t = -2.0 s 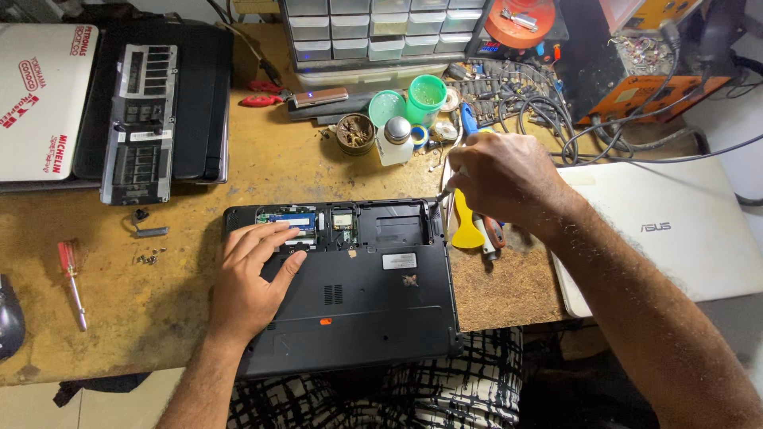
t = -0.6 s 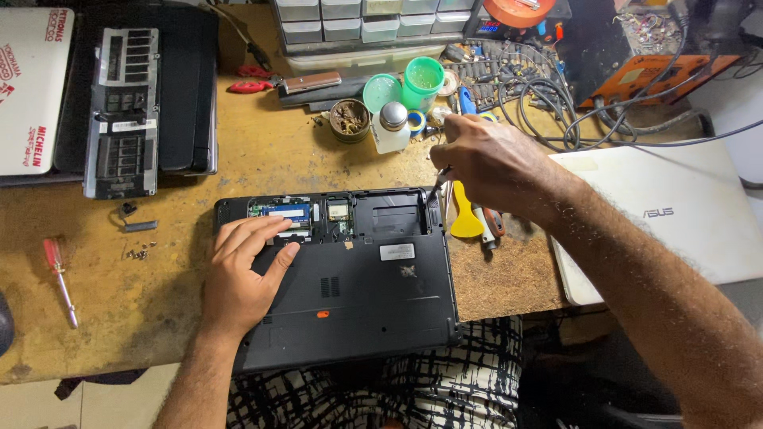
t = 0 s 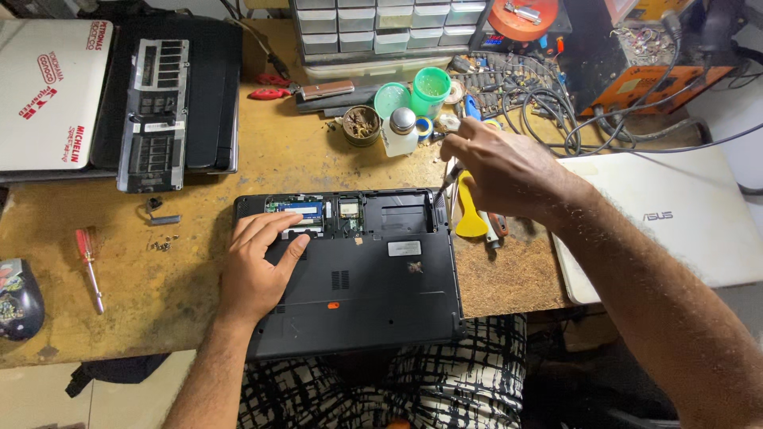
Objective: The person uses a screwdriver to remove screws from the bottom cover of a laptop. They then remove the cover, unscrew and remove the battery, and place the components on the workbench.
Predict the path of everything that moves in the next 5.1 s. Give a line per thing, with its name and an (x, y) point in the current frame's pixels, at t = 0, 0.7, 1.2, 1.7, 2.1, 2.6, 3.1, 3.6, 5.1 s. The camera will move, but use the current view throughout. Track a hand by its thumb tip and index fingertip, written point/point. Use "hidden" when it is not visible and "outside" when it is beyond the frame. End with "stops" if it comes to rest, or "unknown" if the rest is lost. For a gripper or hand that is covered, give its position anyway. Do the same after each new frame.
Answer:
grey and black screwdriver: (451, 176) (456, 173) (454, 174) (454, 176) (469, 165) (427, 218) (427, 232) (428, 239) (362, 331)
blue and black laptop battery: (353, 337) (353, 337) (353, 337) (353, 337) (353, 337) (353, 337) (353, 337) (353, 337) (317, 342)
left hand: (306, 235)/(300, 217) (306, 236)/(302, 219) (306, 237)/(301, 220) (305, 237)/(300, 221) (322, 239)/(319, 226) (362, 247)/(365, 246) (159, 245)/(154, 244) (175, 240)/(171, 234) (291, 318)/(311, 303)
right hand: (468, 182)/(447, 152) (457, 188)/(451, 155) (458, 171)/(454, 160) (456, 175)/(449, 162) (470, 172)/(469, 164) (438, 220)/(438, 202) (441, 238)/(447, 241) (437, 245)/(449, 237) (357, 350)/(368, 322)

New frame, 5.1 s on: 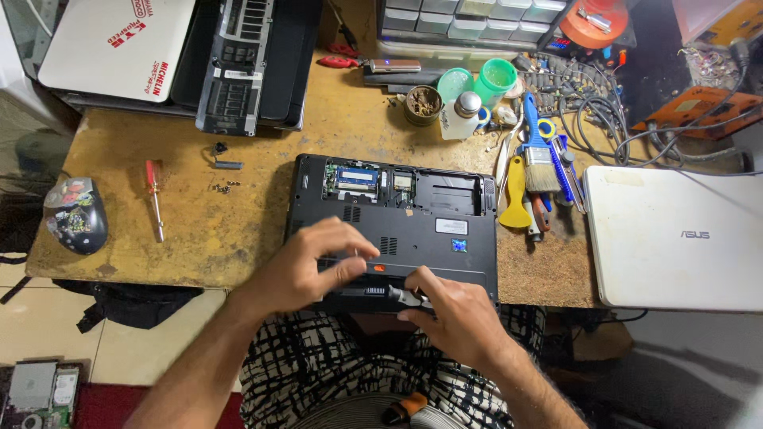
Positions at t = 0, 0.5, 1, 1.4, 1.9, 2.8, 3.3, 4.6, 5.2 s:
grey and black screwdriver: (408, 298) (405, 277) (455, 243) (454, 252) (402, 266) (373, 274) (364, 274) stops
blue and black laptop battery: (372, 298) (289, 240) (261, 212) (262, 203) (258, 218) stops
left hand: (363, 267)/(373, 260) (274, 281)/(290, 266) (273, 236)/(242, 194) (279, 237)/(248, 189) (342, 293)/(344, 273) (325, 283)/(340, 266) (373, 283)/(359, 277) (312, 267)/(334, 246) (348, 284)/(346, 269)
right hand: (400, 315)/(414, 290) (390, 270)/(394, 259) (446, 252)/(442, 225) (448, 258)/(467, 228) (399, 271)/(411, 241) (365, 273)/(360, 257) (376, 275)/(368, 282) (375, 277)/(369, 271) (375, 278)/(364, 271)

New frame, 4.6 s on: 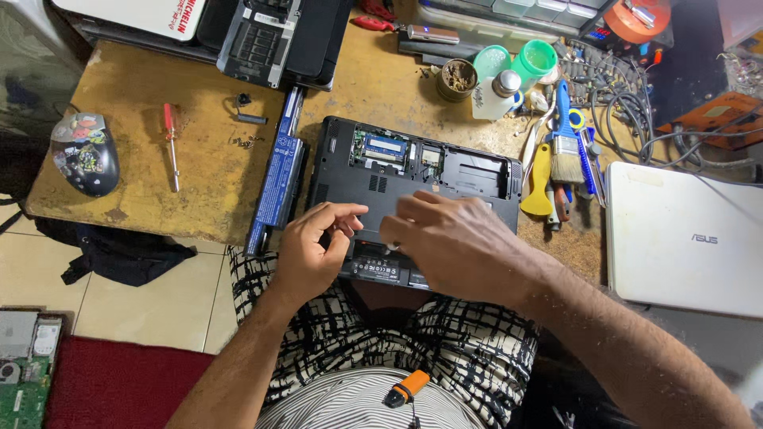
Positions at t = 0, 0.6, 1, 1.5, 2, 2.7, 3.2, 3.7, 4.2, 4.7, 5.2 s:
grey and black screwdriver: (392, 245) (400, 241) (423, 212) (425, 234) (424, 241) (353, 264) (337, 262) (326, 268) hidden hidden hidden
left hand: (337, 231)/(362, 212) (371, 252)/(370, 237) (352, 224)/(353, 229) (236, 139)/(236, 133) (231, 129)/(238, 115) (317, 285)/(331, 308) (324, 280)/(330, 295) (325, 283)/(328, 294) stops
right hand: (405, 246)/(399, 239) (408, 245)/(398, 238) (433, 221)/(431, 212) (435, 240)/(436, 231) (435, 243)/(425, 235) (361, 267)/(362, 256) (341, 265)/(352, 261) (345, 264)/(364, 282) (320, 268)/(330, 264) (318, 270)/(327, 265) (334, 269)/(315, 265)

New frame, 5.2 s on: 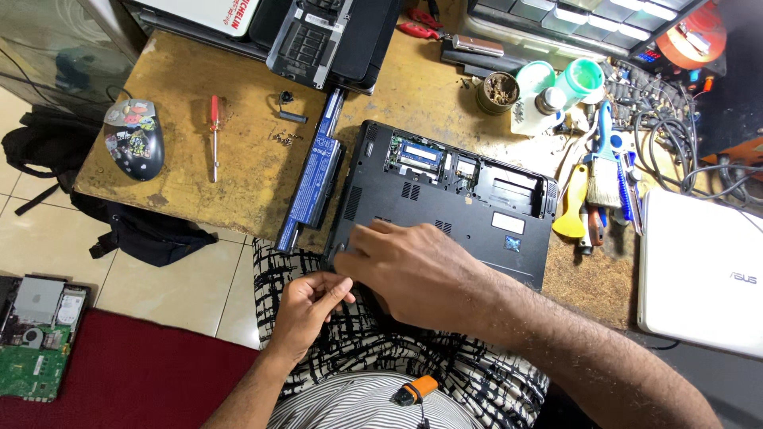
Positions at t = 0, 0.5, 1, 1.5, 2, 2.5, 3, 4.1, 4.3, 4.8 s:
grey and black screwdriver: hidden (376, 264) (445, 268) (452, 287) (460, 287) (457, 288) (438, 291) hidden hidden (501, 283)
left hand: (349, 283)/(353, 290) (351, 288)/(352, 278) (366, 275)/(365, 290) (408, 305)/(408, 315) (404, 303)/(407, 313) (404, 304)/(407, 312) (411, 302)/(409, 313) (406, 294)/(410, 299) (409, 289)/(408, 289) (440, 292)/(447, 278)
right hand: (367, 273)/(348, 267) (382, 263)/(376, 261) (450, 271)/(448, 265) (456, 287)/(463, 285) (460, 282)/(476, 287) (454, 287)/(470, 290) (429, 312)/(435, 302) (477, 303)/(432, 283) (459, 293)/(450, 287) (519, 290)/(510, 285)

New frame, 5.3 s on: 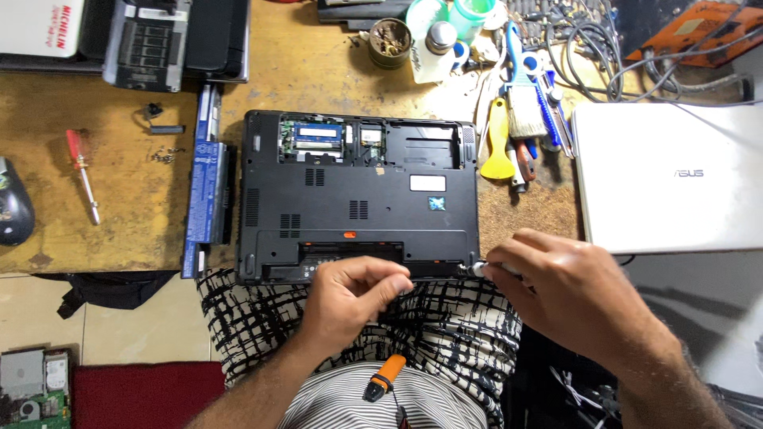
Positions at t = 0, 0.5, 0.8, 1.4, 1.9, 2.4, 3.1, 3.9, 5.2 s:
grey and black screwdriver: (480, 269) (478, 275) (479, 276) (469, 283) (472, 280) (474, 280) (476, 276) (459, 244) (450, 257)
left hand: (407, 283)/(408, 276) (438, 312)/(442, 309) (436, 307)/(440, 305) (434, 303)/(439, 298) (433, 298)/(438, 304) (437, 308)/(442, 306) (440, 304)/(445, 299) (373, 236)/(378, 232) (134, 153)/(137, 140)
right hand: (487, 273)/(493, 273) (486, 276)/(495, 276) (484, 277)/(503, 282) (494, 290)/(495, 297) (496, 287)/(469, 267) (479, 297)/(480, 274) (499, 282)/(486, 278) (469, 253)/(476, 254) (456, 263)/(465, 263)

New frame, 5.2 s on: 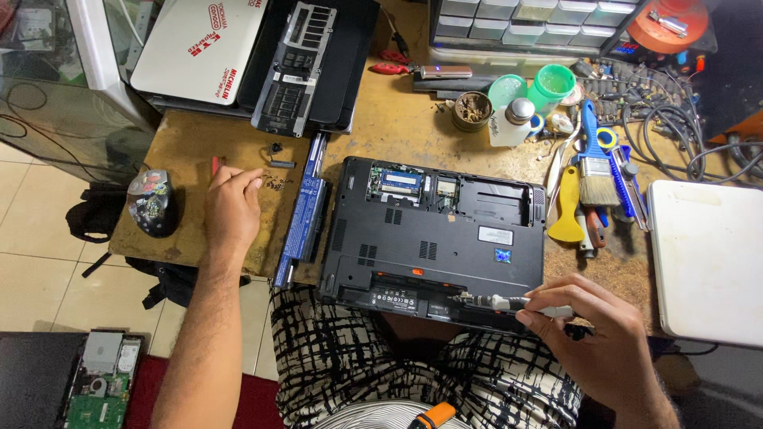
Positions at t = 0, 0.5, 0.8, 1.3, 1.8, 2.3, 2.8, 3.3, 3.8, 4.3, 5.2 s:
grey and black screwdriver: (515, 305) (545, 307) (610, 303) (613, 318) (575, 320) (572, 320) (570, 321) (567, 321) (572, 321) (571, 322) (587, 335)
left hand: (256, 180)/(259, 170) (263, 178)/(263, 171) (272, 179)/(275, 170) (518, 301)/(529, 293) (555, 322)/(577, 320) (568, 333)/(571, 324) (567, 330)/(577, 317) (581, 352)/(569, 310) (544, 338)/(569, 295) (544, 336)/(551, 315) (545, 295)/(550, 299)
right hand: (520, 312)/(529, 313) (543, 319)/(559, 290) (591, 310)/(624, 302) (595, 325)/(628, 314) (579, 328)/(594, 329) (565, 317)/(597, 341) (619, 345)/(570, 311) (609, 348)/(569, 304) (619, 332)/(572, 298) (586, 336)/(581, 315) (589, 336)/(603, 339)

